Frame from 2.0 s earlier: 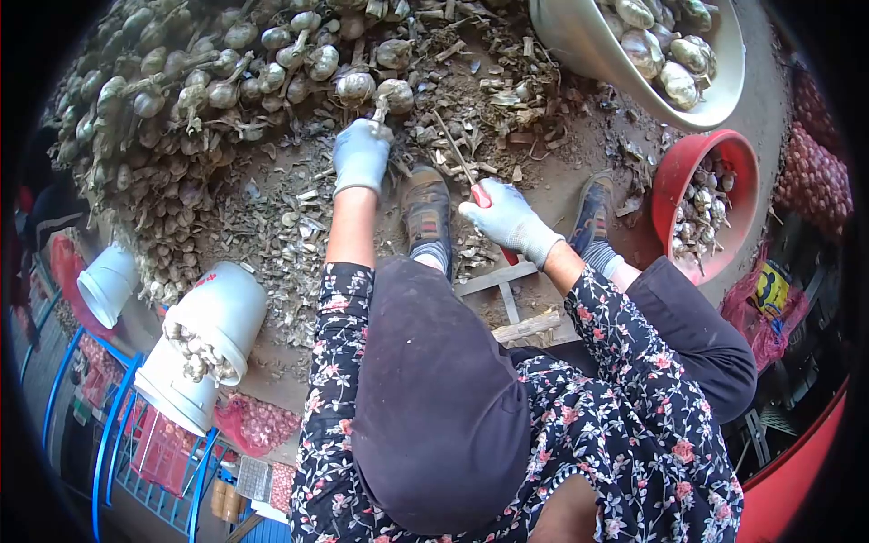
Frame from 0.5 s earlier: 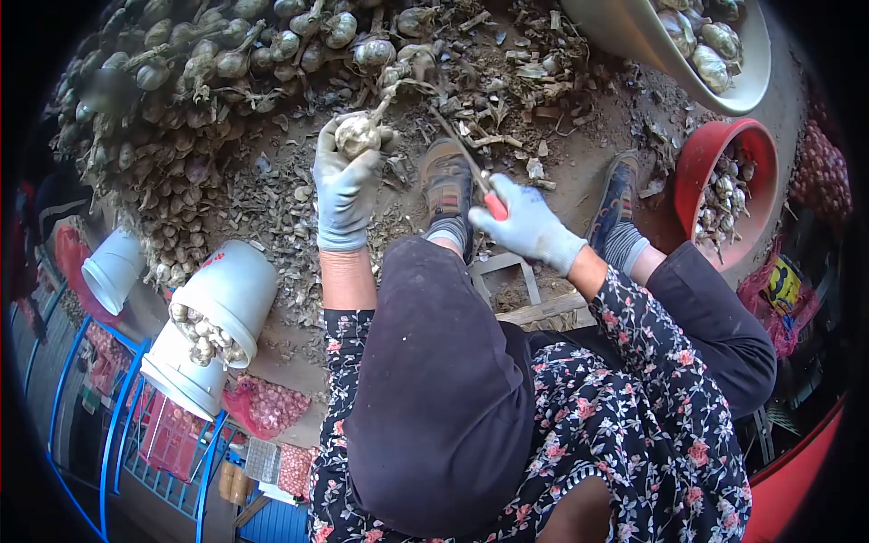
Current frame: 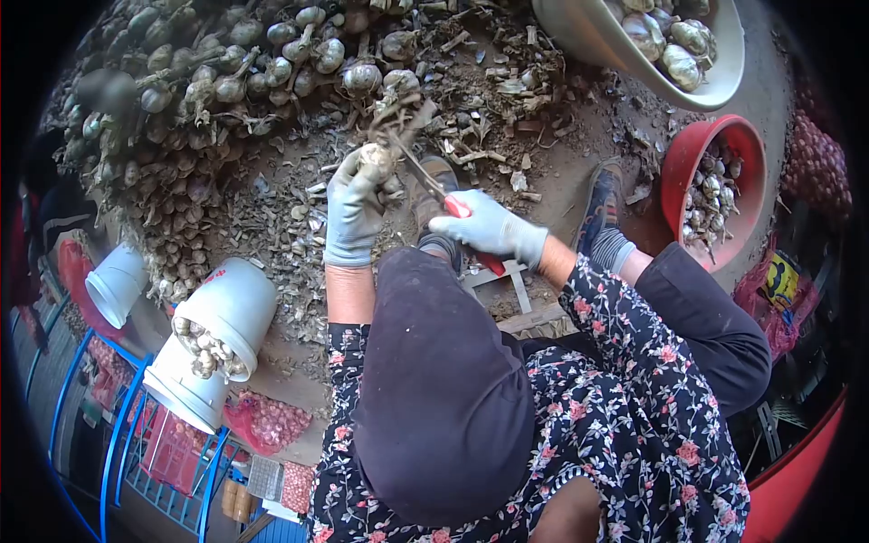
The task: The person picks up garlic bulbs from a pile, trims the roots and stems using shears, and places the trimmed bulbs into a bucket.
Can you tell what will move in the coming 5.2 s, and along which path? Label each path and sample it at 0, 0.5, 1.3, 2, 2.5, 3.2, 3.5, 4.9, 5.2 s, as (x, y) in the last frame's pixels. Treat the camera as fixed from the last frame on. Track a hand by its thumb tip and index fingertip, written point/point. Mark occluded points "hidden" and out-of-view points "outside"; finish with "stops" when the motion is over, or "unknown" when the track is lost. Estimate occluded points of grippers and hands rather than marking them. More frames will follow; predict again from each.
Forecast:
red-handled shears: (447, 201) (523, 191) (458, 156) (446, 170) (451, 183) (454, 201) (462, 189) (434, 142) (413, 116)
garlic bulb: (401, 84) (391, 98) (377, 120) (370, 141) (380, 152) (368, 159) (392, 136) hidden hidden
garlic bulb: (361, 79) (361, 79) (361, 79) (361, 79) (361, 79) (361, 79) (361, 79) (356, 121) (383, 150)
left hand: (370, 162)/(373, 147) outside (398, 142)/(363, 106) (387, 158)/(356, 114) (398, 181)/(369, 128) (372, 164)/(370, 133) (401, 135)/(395, 114) (372, 138)/(342, 105) (403, 170)/(376, 132)
right hand: (431, 227)/(447, 226) (501, 213)/(510, 226) (465, 184)/(482, 156) (455, 203)/(469, 168) (464, 206)/(474, 173) (440, 236)/(442, 212) (450, 221)/(450, 193) (429, 162)/(444, 165) (393, 147)/(410, 124)

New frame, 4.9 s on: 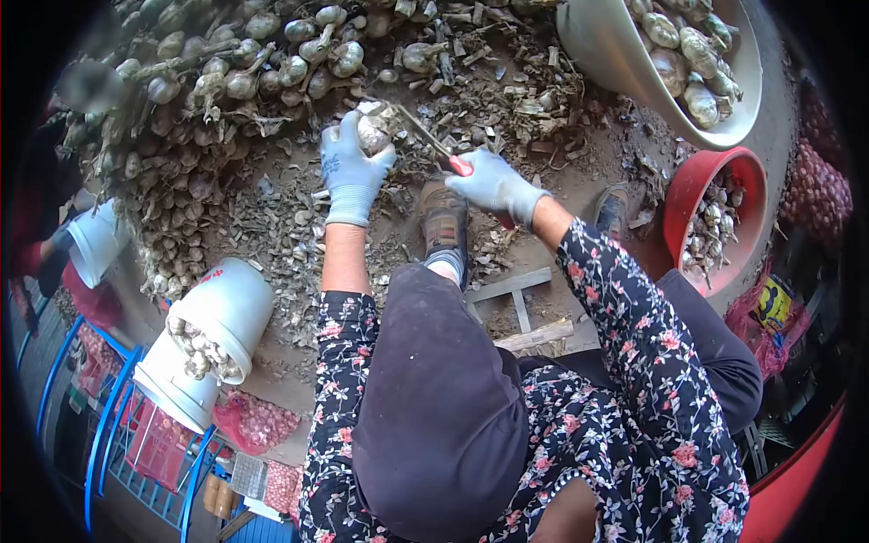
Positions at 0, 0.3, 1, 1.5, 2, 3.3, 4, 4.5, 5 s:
red-handled shears: (451, 159) (433, 131) (473, 173) (459, 184) (459, 186) (496, 202) (589, 127) (390, 186) (489, 169)
garlic bulb: (373, 132) (401, 165) (368, 155) (367, 136) (390, 159) (466, 158) hidden hidden hidden
clump of dry garlic trimmings: (536, 106) (536, 106) (536, 106) (536, 106) (536, 106) (536, 106) (536, 106) (351, 178) hidden
left hand: (387, 149)/(359, 113) (419, 186)/(393, 144) (350, 169)/(364, 131) (383, 139)/(340, 148) (403, 183)/(382, 136) (462, 176)/(449, 125) (479, 33)/(469, 25) (352, 218)/(335, 202) (423, 78)/(417, 39)
right hand: (445, 180)/(458, 182) (411, 162)/(428, 139) (462, 193)/(477, 187) (464, 203)/(477, 189) (470, 215)/(480, 178) (493, 224)/(504, 201) (586, 139)/(600, 131) (395, 180)/(409, 169) (485, 184)/(497, 187)

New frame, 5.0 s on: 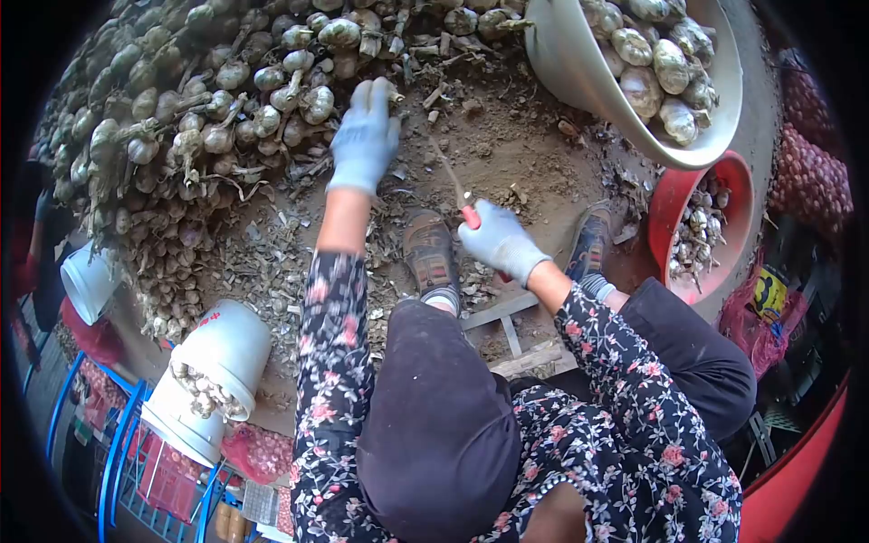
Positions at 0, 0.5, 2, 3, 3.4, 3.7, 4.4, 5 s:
red-handled shears: (466, 206) (448, 180) (464, 212) (500, 223) (425, 223) (395, 199) (420, 214) (411, 233)
garlic bulb: (384, 95) (383, 136) (358, 197) hidden hidden hidden hidden hidden
garlic bulb: (316, 105) (316, 105) (316, 105) (317, 100) (312, 116) (334, 152) (332, 200) (337, 206)
left hand: (393, 120)/(383, 81) (405, 157)/(380, 125) (376, 221)/(369, 181) (336, 90)/(306, 114) (312, 120)/(319, 114) (332, 162)/(336, 150) (353, 214)/(324, 192) (372, 222)/(325, 192)
right hand: (463, 222)/(475, 223) (450, 199)/(467, 185) (469, 232)/(481, 215) (495, 235)/(510, 227) (410, 251)/(412, 256) (373, 228)/(380, 227) (437, 246)/(447, 207) (424, 263)/(433, 230)

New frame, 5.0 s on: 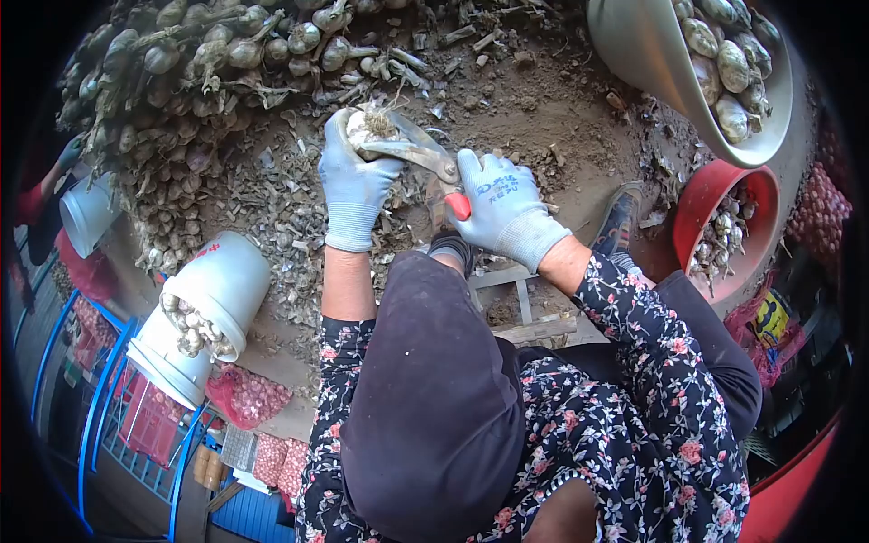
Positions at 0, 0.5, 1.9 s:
red-handled shears: (447, 171) (473, 196) (497, 153)
garlic bulb: (369, 132) (401, 158) hidden
left hand: (407, 152)/(360, 113) (428, 182)/(417, 156) (346, 31)/(334, 50)
right hand: (456, 206)/(471, 172) (474, 215)/(488, 197) (488, 171)/(501, 167)

